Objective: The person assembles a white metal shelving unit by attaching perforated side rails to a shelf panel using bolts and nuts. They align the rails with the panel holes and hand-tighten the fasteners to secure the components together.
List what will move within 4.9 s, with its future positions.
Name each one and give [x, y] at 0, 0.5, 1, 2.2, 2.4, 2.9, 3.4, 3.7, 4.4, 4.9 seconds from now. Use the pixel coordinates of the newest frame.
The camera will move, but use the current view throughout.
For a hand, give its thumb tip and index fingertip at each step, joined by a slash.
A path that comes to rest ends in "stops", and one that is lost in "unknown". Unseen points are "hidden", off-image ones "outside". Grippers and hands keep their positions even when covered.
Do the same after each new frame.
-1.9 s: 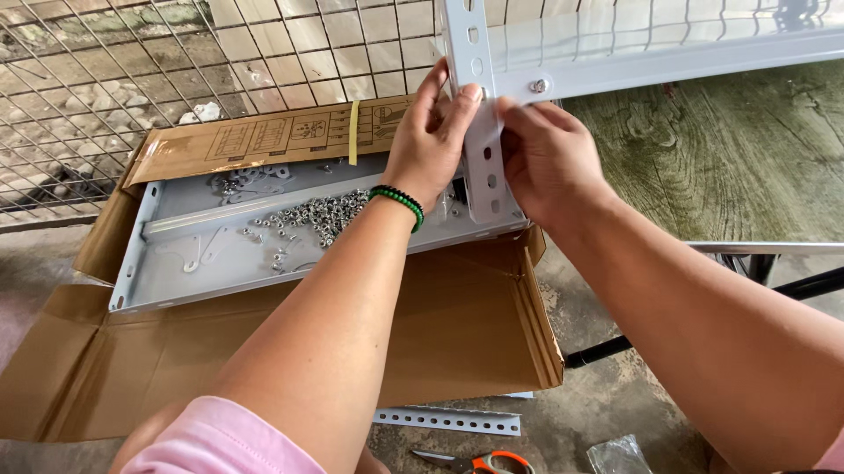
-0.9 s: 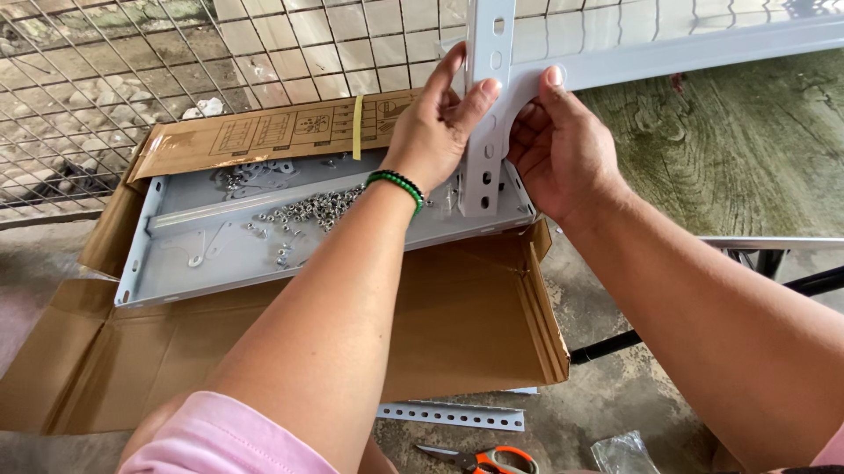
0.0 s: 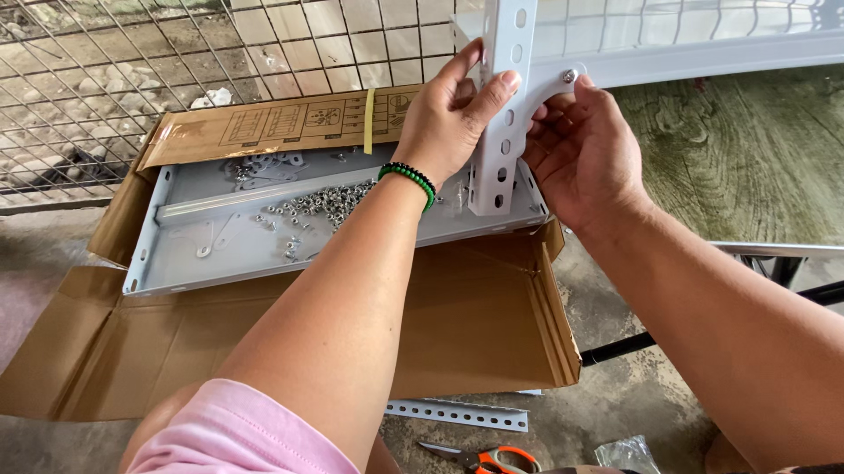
white perforated metal rail: [508, 82] [495, 79] [493, 77] [500, 61] [500, 58] [512, 59] [522, 57] [516, 61] [510, 71] [513, 75]
white metal shelf panel: [679, 39] [668, 40] [648, 43] [688, 14] [691, 14] [703, 13] [721, 13] [720, 11] [728, 9] [722, 19]
white corner bracket: [539, 83] [527, 83] [527, 78] [534, 58] [535, 57] [547, 52] [558, 54] [552, 62] [548, 73] [550, 76]
left hand: [514, 79]/[482, 38] [501, 71]/[474, 31] [500, 74]/[476, 33] [505, 54]/[468, 28] [511, 55]/[480, 30] [518, 56]/[486, 35] [532, 53]/[492, 38] [528, 56]/[495, 39] [522, 67]/[493, 47] [526, 70]/[491, 53]
right hand: [586, 81]/[553, 98] [524, 149]/[507, 139] [472, 200]/[473, 195] [538, 86]/[517, 87] [532, 72]/[513, 77] [539, 67]/[510, 72] [532, 74]/[509, 81] [541, 77]/[523, 79] [524, 89]/[512, 86] [531, 83]/[513, 86]

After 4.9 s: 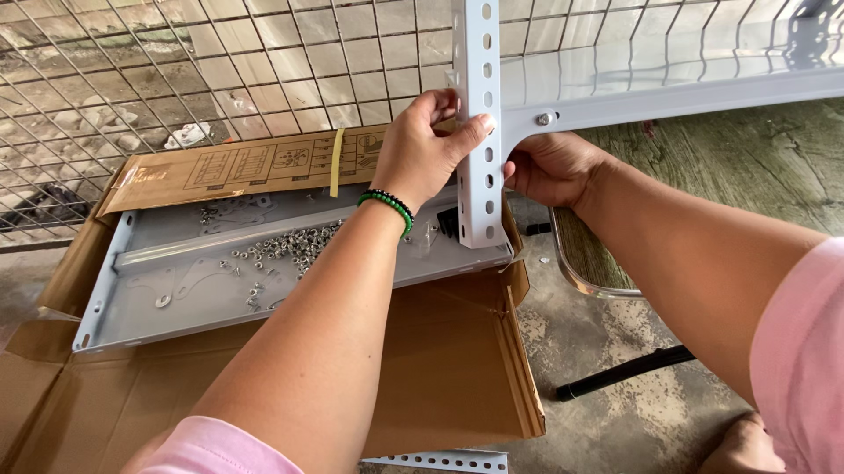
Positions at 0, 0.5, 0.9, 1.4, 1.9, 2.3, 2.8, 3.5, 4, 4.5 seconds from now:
white perforated metal rail: [481, 125] [474, 122] [478, 114] [501, 117] [509, 122] [507, 125] [509, 129] [505, 126] [508, 136] [506, 135]
white corner bracket: [516, 126] [508, 119] [511, 112] [538, 115] [545, 124] [544, 125] [545, 132] [543, 136] stops
left hand: [492, 122]/[461, 103] [480, 120]/[457, 95] [488, 111]/[459, 99] [503, 116]/[488, 85] [516, 122]/[484, 95] [516, 123]/[490, 94] [516, 131]/[487, 101] [516, 126]/[486, 98] [523, 134]/[485, 111] [519, 132]/[487, 109]
right hand: [499, 131]/[483, 133] [507, 119]/[490, 123] [515, 120]/[502, 125] [541, 118]/[521, 125] [536, 128]/[516, 134] [532, 120]/[514, 126] [540, 119]/[515, 121] [546, 117]/[520, 118] [535, 126]/[516, 128] [527, 128]/[513, 130]

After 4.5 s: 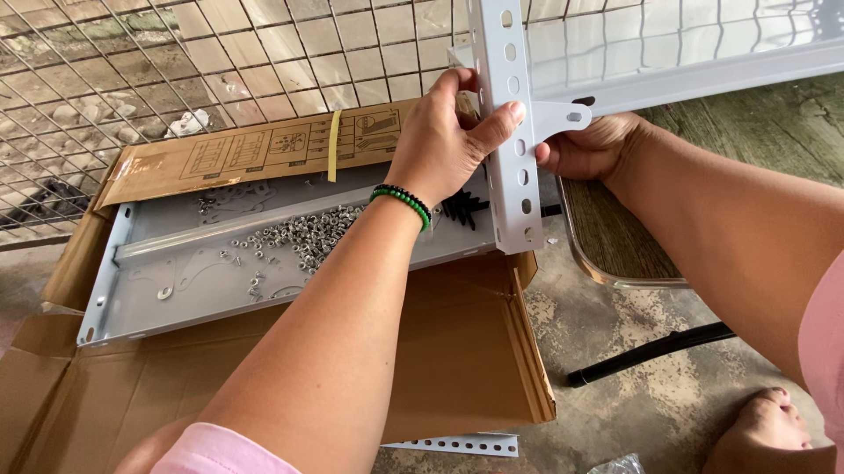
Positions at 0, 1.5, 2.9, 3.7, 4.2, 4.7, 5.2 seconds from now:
white perforated metal rail: [509, 115] [512, 111] [500, 109] [477, 111] [469, 117] [458, 105] [458, 43]
white metal shelf panel: [686, 58] [683, 55] [686, 58] [699, 47] [704, 57] [727, 38] outside
white corner bracket: [549, 120] [551, 121] [538, 123] [514, 124] [513, 131] [508, 123] [524, 95]
left hand: [523, 111]/[487, 88] [526, 110]/[483, 83] [519, 103]/[477, 81] [496, 106]/[464, 82] [485, 123]/[459, 97] [473, 112]/[450, 91] [475, 77]/[470, 93]
right hand: [531, 107]/[516, 110] [534, 109]/[517, 114] [531, 89]/[509, 97] [763, 74]/[743, 67] [713, 52]/[712, 59] [747, 41]/[739, 40] outside

